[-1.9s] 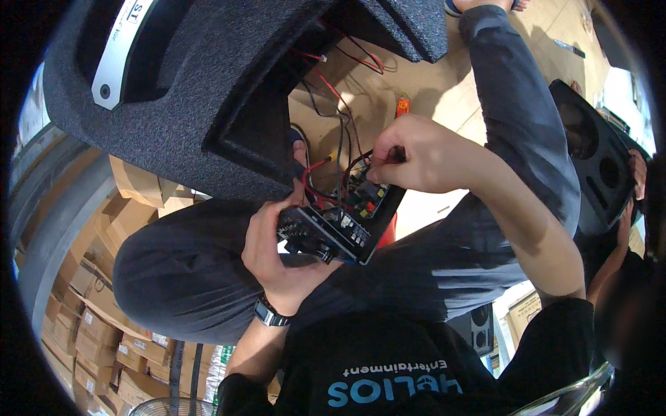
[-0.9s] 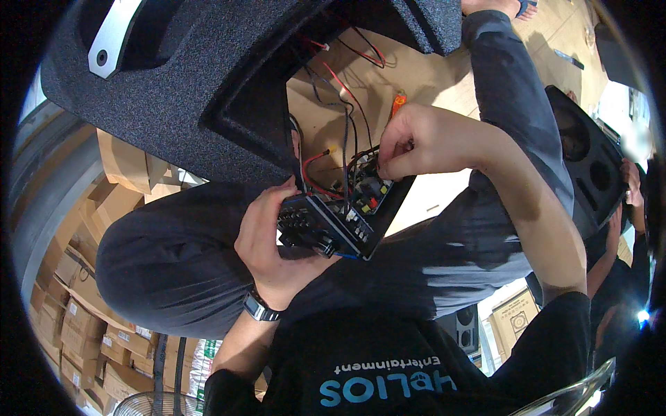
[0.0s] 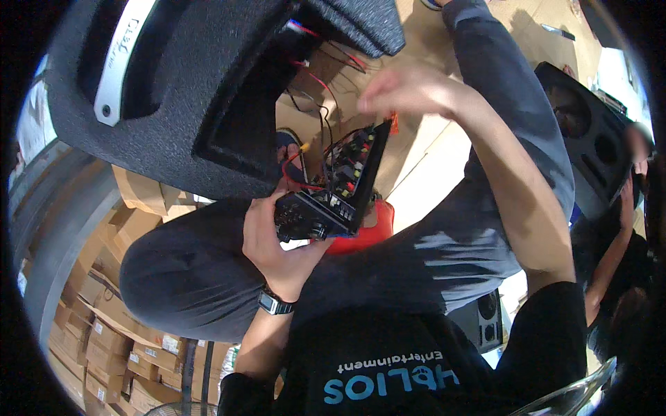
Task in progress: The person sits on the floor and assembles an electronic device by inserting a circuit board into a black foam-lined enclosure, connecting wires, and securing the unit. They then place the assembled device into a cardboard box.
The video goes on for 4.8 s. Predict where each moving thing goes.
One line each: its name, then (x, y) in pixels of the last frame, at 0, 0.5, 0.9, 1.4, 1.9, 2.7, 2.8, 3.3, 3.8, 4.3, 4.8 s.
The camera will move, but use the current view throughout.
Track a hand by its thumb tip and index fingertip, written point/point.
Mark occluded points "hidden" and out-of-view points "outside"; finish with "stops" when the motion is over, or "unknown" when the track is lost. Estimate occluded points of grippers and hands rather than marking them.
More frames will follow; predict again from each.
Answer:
amplifier module with circuit board and control panel: (335, 192) (314, 157) (303, 140) (309, 137) (302, 145) stops
orange glue tube: (393, 123) (391, 113) (387, 110) (483, 105) (478, 95) (408, 120) (398, 114) (378, 109) (381, 106) (371, 100) (367, 106)
thin red wire with white connector: (300, 63) (300, 63) (300, 63) (300, 63) (299, 70) (299, 79) (299, 82) (311, 74) (311, 74) (303, 77) (305, 77)
left hand: (328, 227)/(285, 193) (329, 174)/(285, 147) (318, 157)/(266, 131) (325, 155)/(301, 132) (295, 63)/(285, 50) (290, 80)/(286, 73) (291, 82)/(286, 76) (306, 70)/(309, 69) (308, 72)/(298, 74) (296, 75)/(296, 69) (301, 73)/(300, 67)
right hand: (373, 109)/(370, 108) (383, 112)/(400, 109) (376, 110)/(386, 106) (433, 72)/(444, 76) (419, 63)/(432, 71) (366, 101)/(369, 87) (364, 101)/(366, 87) (361, 102)/(362, 90) (360, 99)/(360, 86) (351, 92)/(349, 79) (350, 94)/(346, 83)

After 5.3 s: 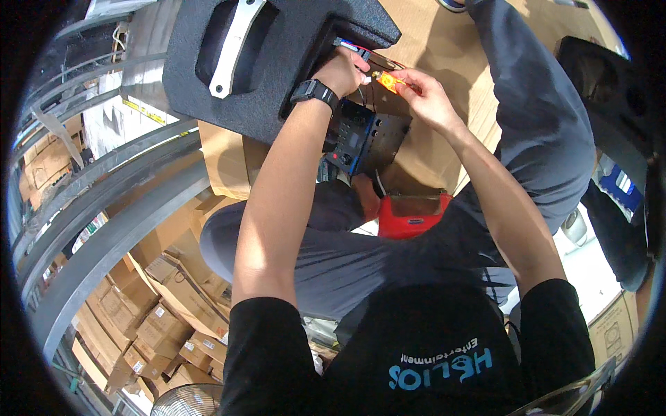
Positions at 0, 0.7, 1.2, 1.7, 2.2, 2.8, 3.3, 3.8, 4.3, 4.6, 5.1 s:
orange glue tube: (390, 82) (389, 84) (388, 84) (387, 84) (389, 83) (390, 84) (389, 82) (394, 82) (404, 84) (412, 88) (441, 96)
right hand: (396, 84)/(390, 76) (396, 85)/(389, 77) (395, 85)/(389, 78) (395, 85)/(388, 78) (398, 83)/(388, 77) (400, 82)/(389, 77) (398, 81)/(388, 75) (402, 77)/(391, 72) (412, 79)/(399, 70) (421, 83)/(410, 80) (441, 94)/(442, 94)

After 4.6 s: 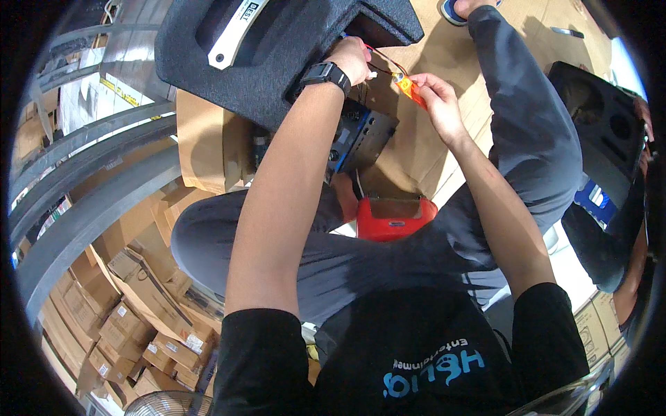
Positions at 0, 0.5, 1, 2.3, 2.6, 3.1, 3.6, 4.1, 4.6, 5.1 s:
amplifier module with circuit board and control panel: (363, 137) (363, 137) (363, 137) (379, 133) (381, 136) (394, 168) (468, 141) (456, 138) (455, 133) (447, 119)
orange glue tube: (410, 89) (428, 103) (429, 110) (429, 110) (429, 110) (429, 110) (429, 110) (429, 110) hidden hidden
left hand: (371, 78)/(365, 62) (367, 75)/(363, 65) (367, 76)/(362, 73) (380, 71)/(372, 68) (378, 70)/(372, 67) (365, 56)/(364, 54) (373, 58)/(371, 60) (375, 54)/(376, 59) (371, 65)/(373, 64) (370, 72)/(375, 71)
right hand: (417, 87)/(406, 82) (428, 101)/(428, 102) (382, 106)/(407, 97) (331, 141)/(344, 99) (341, 162)/(343, 101) (400, 202)/(405, 123) (540, 128)/(476, 62) (523, 111)/(443, 77) (519, 112)/(448, 77) (504, 101)/(459, 72)

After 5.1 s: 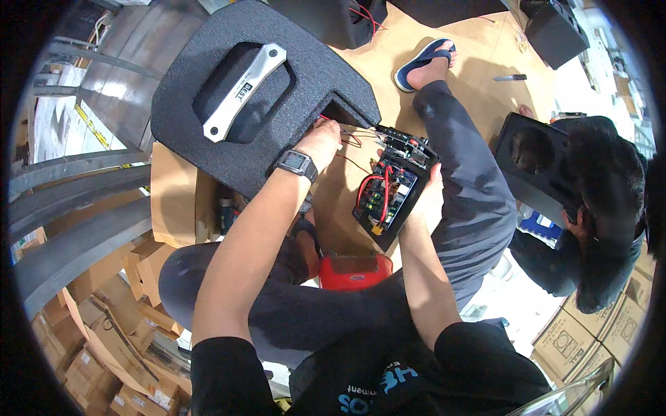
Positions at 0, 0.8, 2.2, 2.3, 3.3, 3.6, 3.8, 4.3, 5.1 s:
amplifier module with circuit board and control panel: (395, 187) (370, 198) stops
thin red wire with white connector: (341, 145) (354, 163) (347, 174) (347, 174) (347, 175) (342, 164) (341, 162) (342, 168) (346, 167)
left hand: (329, 143)/(333, 143) (348, 160)/(348, 158) (340, 174)/(340, 172) (340, 175)/(339, 173) (348, 175)/(343, 170) (345, 173)/(338, 170) (346, 171)/(338, 169) (340, 172)/(335, 168) (345, 170)/(345, 168)
right hand: (445, 164)/(406, 142) (416, 183)/(395, 153) (419, 191)/(381, 157) (419, 192)/(380, 159) (419, 188)/(380, 158) (422, 187)/(382, 154) (421, 188)/(381, 157) (425, 186)/(381, 151) (430, 192)/(381, 151)

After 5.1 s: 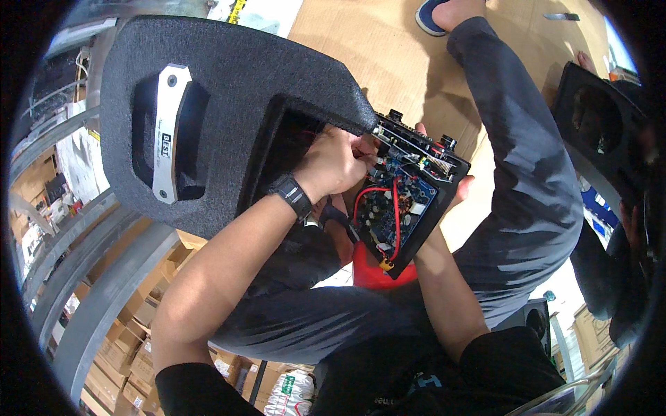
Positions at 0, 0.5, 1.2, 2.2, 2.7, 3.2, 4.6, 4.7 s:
amplifier module with circuit board and control panel: (405, 193) (410, 192) (407, 193) (415, 196) (417, 189) (410, 195) (418, 182) (417, 183)
thin red wire with white connector: (370, 159) (373, 158) (376, 160) (383, 163) (384, 157) (349, 135) stops
left hand: (372, 161)/(372, 155) (369, 161)/(369, 155) (377, 162)/(374, 156) (384, 167)/(383, 165) (380, 163)/(378, 152) (370, 241)/(363, 210) (360, 127)/(364, 125) (361, 125)/(361, 121)
right hand: (480, 183)/(416, 128) (483, 182)/(421, 125) (479, 188)/(417, 128) (486, 178)/(422, 128) (482, 164)/(432, 130) (438, 204)/(449, 129) (424, 224)/(465, 138) (424, 226)/(463, 139)

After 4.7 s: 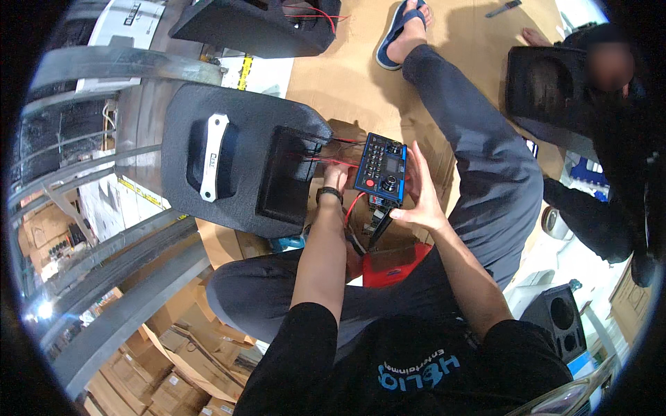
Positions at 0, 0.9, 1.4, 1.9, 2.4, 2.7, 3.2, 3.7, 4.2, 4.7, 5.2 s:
amplifier module with circuit board and control panel: (381, 185) (386, 189) (397, 181) (405, 177) (388, 188) (369, 174) (367, 183) (382, 206) (376, 225) (374, 216) (374, 216)
red power cable with yellow connector: hidden (328, 174) (326, 187) (350, 232) (326, 206) (318, 197) (342, 155) (353, 172) (350, 182) (338, 169) (330, 168)
left hand: (350, 158)/(351, 155) (332, 170)/(338, 167) (342, 205)/(345, 205) (373, 253)/(380, 242) (363, 215)/(364, 222) (336, 206)/(337, 208) (359, 197)/(354, 198) (354, 208)/(351, 206) (360, 210)/(345, 203) (354, 207)/(349, 204) (348, 222)/(346, 209)
right hand: (390, 216)/(417, 144) (402, 198)/(418, 137) (433, 151)/(402, 146) (442, 143)/(406, 140) (396, 162)/(396, 146) (369, 188)/(391, 130) (375, 215)/(387, 146) (391, 239)/(397, 176) (371, 232)/(369, 193) (349, 219)/(350, 213) (335, 228)/(335, 220)

